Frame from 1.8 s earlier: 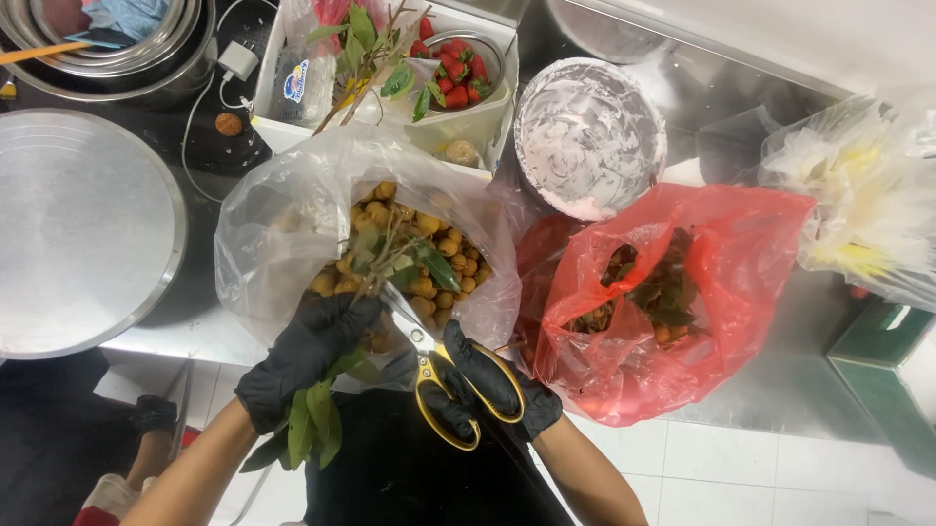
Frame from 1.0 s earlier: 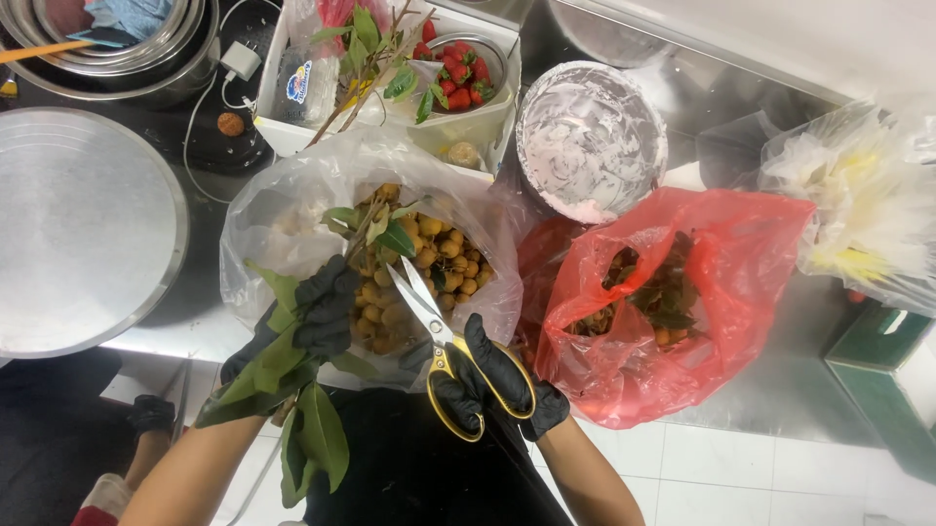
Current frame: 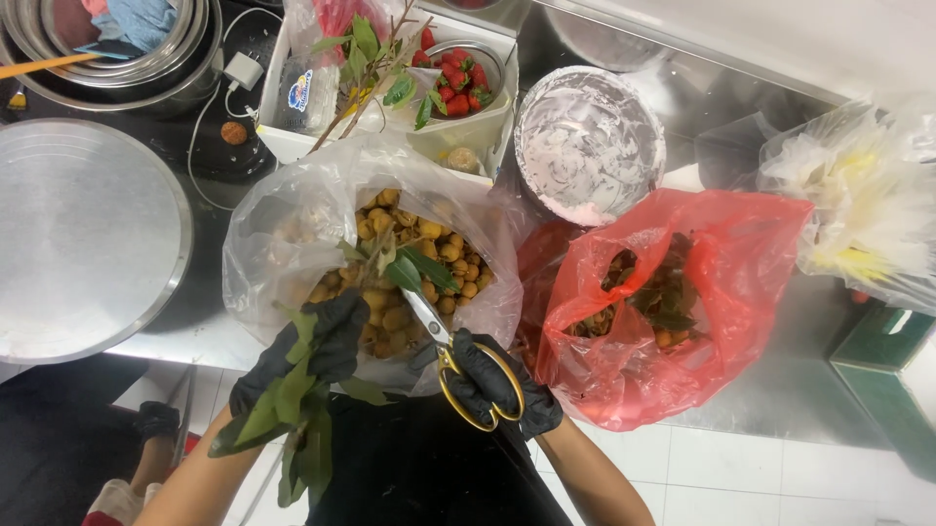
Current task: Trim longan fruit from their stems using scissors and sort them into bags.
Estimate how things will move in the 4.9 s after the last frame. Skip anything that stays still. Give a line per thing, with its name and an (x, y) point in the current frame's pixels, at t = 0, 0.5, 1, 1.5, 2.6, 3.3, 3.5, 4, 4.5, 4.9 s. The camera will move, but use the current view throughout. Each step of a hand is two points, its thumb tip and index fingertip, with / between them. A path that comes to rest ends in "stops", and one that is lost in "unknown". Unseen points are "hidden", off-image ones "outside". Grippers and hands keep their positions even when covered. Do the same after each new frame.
gold-handled scissors: (445, 343) (443, 309) (470, 325) (524, 360) (486, 359) (500, 390) (502, 397) (647, 375) (660, 393) (691, 392)
leafy longan branch: (325, 336) (329, 341) (321, 334) (297, 312) (274, 80) (358, 49) (371, 45) (404, 53) stops
red plastic bag: (661, 307) (661, 307) (661, 307) (661, 307) (661, 307) (661, 307) (661, 307) (636, 286) (616, 275) (642, 277)
left hand: (349, 296)/(359, 325) (319, 296)/(334, 310) (339, 344)/(346, 345) (313, 344)/(328, 326) (299, 90)/(310, 86) (375, 60)/(364, 42) (410, 35)/(402, 26) (636, 256)/(635, 259) (630, 214)/(622, 213) (674, 202)/(689, 187)
right hand: (455, 328)/(443, 363) (478, 297)/(429, 297) (503, 308)/(462, 347) (562, 358)/(524, 355) (507, 350)/(449, 380) (525, 385)/(493, 390) (532, 400)/(509, 395) (666, 360)/(655, 334) (661, 383)/(655, 358) (679, 384)/(671, 356)

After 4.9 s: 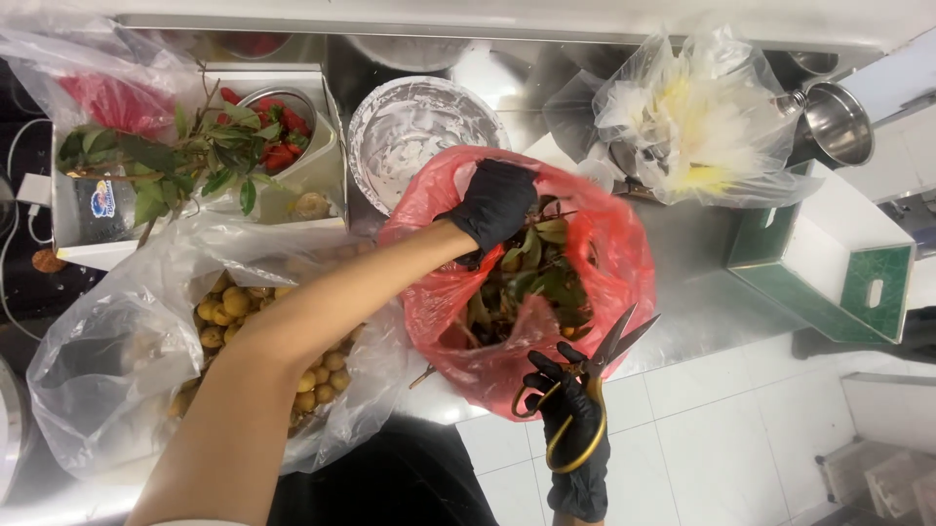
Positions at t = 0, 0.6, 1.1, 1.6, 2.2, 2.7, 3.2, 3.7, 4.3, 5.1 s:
gold-handled scissors: (588, 377) (579, 346) (594, 316) (512, 268) (552, 275) (554, 292) (591, 338) (584, 287) (547, 359) (630, 349)
large longan cluster branch: hidden hidden hidden hidden hidden hidden (532, 276) (524, 288) (510, 258) (545, 243)
red plastic bag: (519, 278) (504, 295) (508, 312) (502, 304) (522, 291) (508, 271) (525, 289) (513, 275) (496, 282) (523, 286)
left hand: (522, 198)/(530, 180) (501, 276)/(522, 262) (480, 323)/(518, 283) (493, 252)/(480, 261) (474, 248)/(460, 239) (499, 322)/(498, 327) (510, 281)/(486, 288) (505, 309)/(494, 313) (511, 250)/(490, 260) (467, 280)/(470, 294)
right hand: (571, 375)/(564, 346) (557, 349)/(550, 324) (572, 328)/(588, 302) (511, 285)/(519, 252) (553, 292)/(554, 260) (544, 309)/(552, 284) (578, 356)/(590, 328) (554, 317)/(565, 281) (536, 356)/(537, 340) (687, 350)/(596, 327)

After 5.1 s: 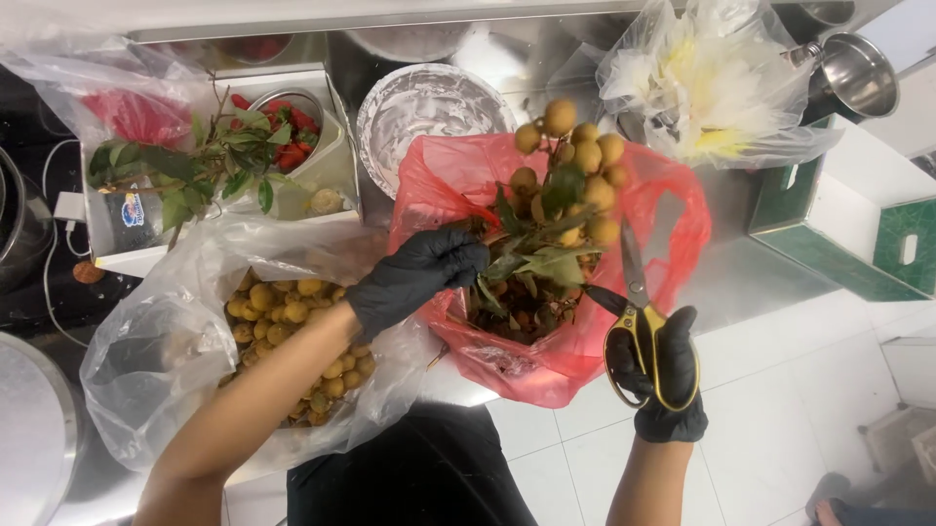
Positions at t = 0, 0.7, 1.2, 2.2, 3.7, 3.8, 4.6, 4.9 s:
gold-handled scissors: (641, 310) (570, 341) (427, 301) (407, 320) (416, 334) (417, 378) (320, 416) (310, 412)
large longan cluster branch: (548, 212) (380, 293) (317, 331) (333, 326) (262, 348) (246, 340) (254, 346) (250, 352)
left hand: (475, 254)/(479, 268) (335, 359)/(347, 348) (319, 373)/(336, 365) (336, 377)/(339, 371) (260, 387)/(257, 369) (235, 386)/(232, 367) (241, 393)/(223, 376) (239, 402)/(218, 376)
right hand: (696, 305)/(606, 293) (551, 359)/(517, 321) (373, 338)/(379, 301) (361, 366)/(372, 335) (407, 352)/(399, 299) (405, 401)/(383, 347) (316, 421)/(305, 452) (305, 405)/(293, 452)

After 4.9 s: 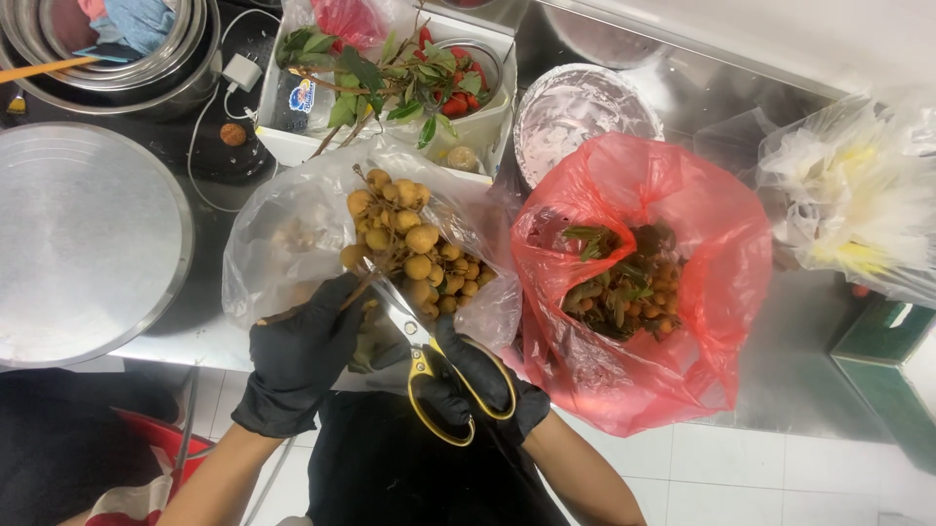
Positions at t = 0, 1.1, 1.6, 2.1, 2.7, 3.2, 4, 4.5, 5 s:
gold-handled scissors: (423, 343) (438, 338) (439, 335) (467, 312) (411, 329) (414, 322) (443, 324) (425, 314) (457, 340)
large longan cluster branch: (380, 263) (372, 255) (377, 264) (343, 239) (355, 291) (352, 296) (335, 293) (337, 297) (296, 297)
left hand: (353, 304)/(347, 273) (344, 284)/(336, 262) (354, 305)/(353, 273) (311, 261)/(310, 246) (335, 371)/(335, 331) (325, 345)/(317, 312) (290, 323)/(282, 292) (287, 335)/(306, 294) (231, 313)/(241, 286)
right hand: (426, 337)/(390, 372) (462, 307)/(435, 330) (456, 306)/(443, 364) (491, 290)/(475, 359) (435, 309)/(417, 354) (421, 309)/(427, 357) (448, 322)/(423, 346) (417, 319)/(414, 351) (484, 315)/(450, 352)

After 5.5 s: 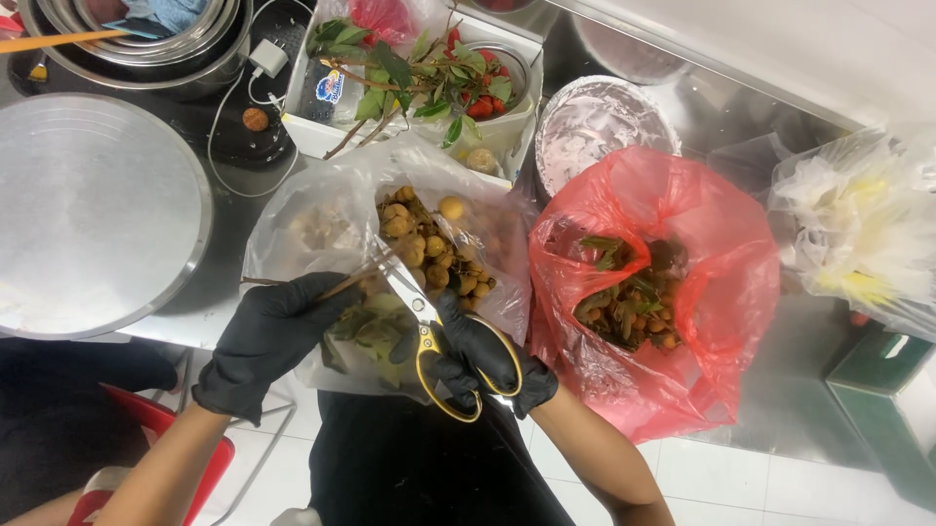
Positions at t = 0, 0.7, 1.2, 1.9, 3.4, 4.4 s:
gold-handled scissors: (430, 320) (449, 323) (450, 326) (605, 374) (812, 416) (816, 432)
large longan cluster branch: (366, 292) (351, 298) (322, 314) (419, 57) (417, 73) (417, 73)
small longan sprig: hidden hidden hidden hidden (658, 293) (657, 252)
left hand: (347, 309)/(353, 285) (316, 300)/(319, 296) (295, 314)/(307, 307) (404, 63)/(412, 13) (664, 277)/(658, 275) (548, 269)/(557, 262)
right hand: (449, 302)/(426, 346) (456, 313)/(457, 363) (462, 311)/(465, 360) (627, 373)/(564, 379) (763, 380)/(811, 379) (812, 425)/(795, 390)

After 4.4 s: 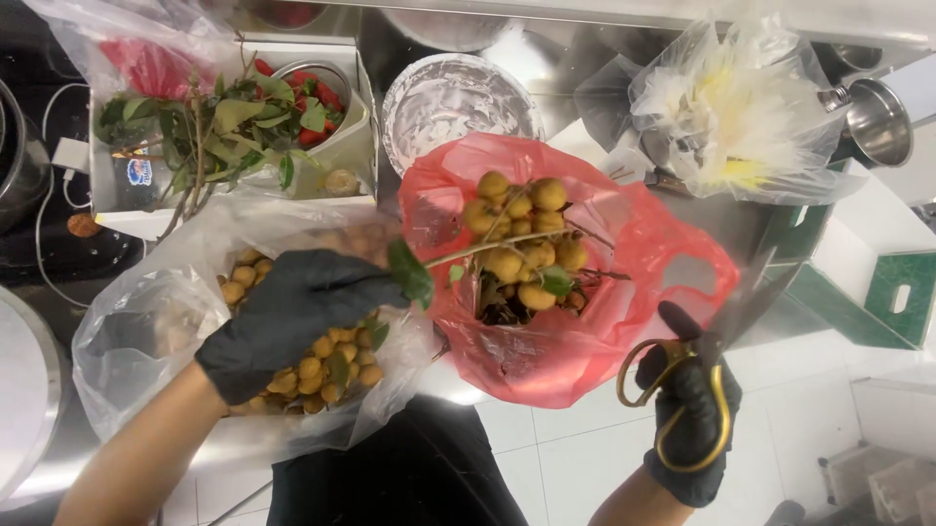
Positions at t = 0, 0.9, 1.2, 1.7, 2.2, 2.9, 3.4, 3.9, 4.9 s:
gold-handled scissors: (705, 358) (333, 382) (339, 354) (353, 368) (335, 373) (375, 383) (335, 373) (361, 392) (307, 373)
small longan sprig: (490, 245) (251, 398) (250, 379) (233, 384) (234, 395) (219, 381) (212, 385) (183, 380) (241, 395)
left hand: (384, 306)/(399, 292) (208, 496)/(221, 467) (178, 463)/(192, 436) (167, 463)/(178, 432) (194, 483)/(200, 444) (128, 469)/(167, 416) (156, 439)/(160, 419) (143, 441)/(147, 409) (228, 456)/(234, 430)
right hand: (696, 355)/(681, 321) (327, 378)/(349, 420) (334, 348)/(341, 378) (362, 360)/(349, 396) (327, 384)/(323, 406) (381, 382)/(358, 406) (327, 393)/(329, 401) (378, 370)/(337, 422) (314, 354)/(338, 409)

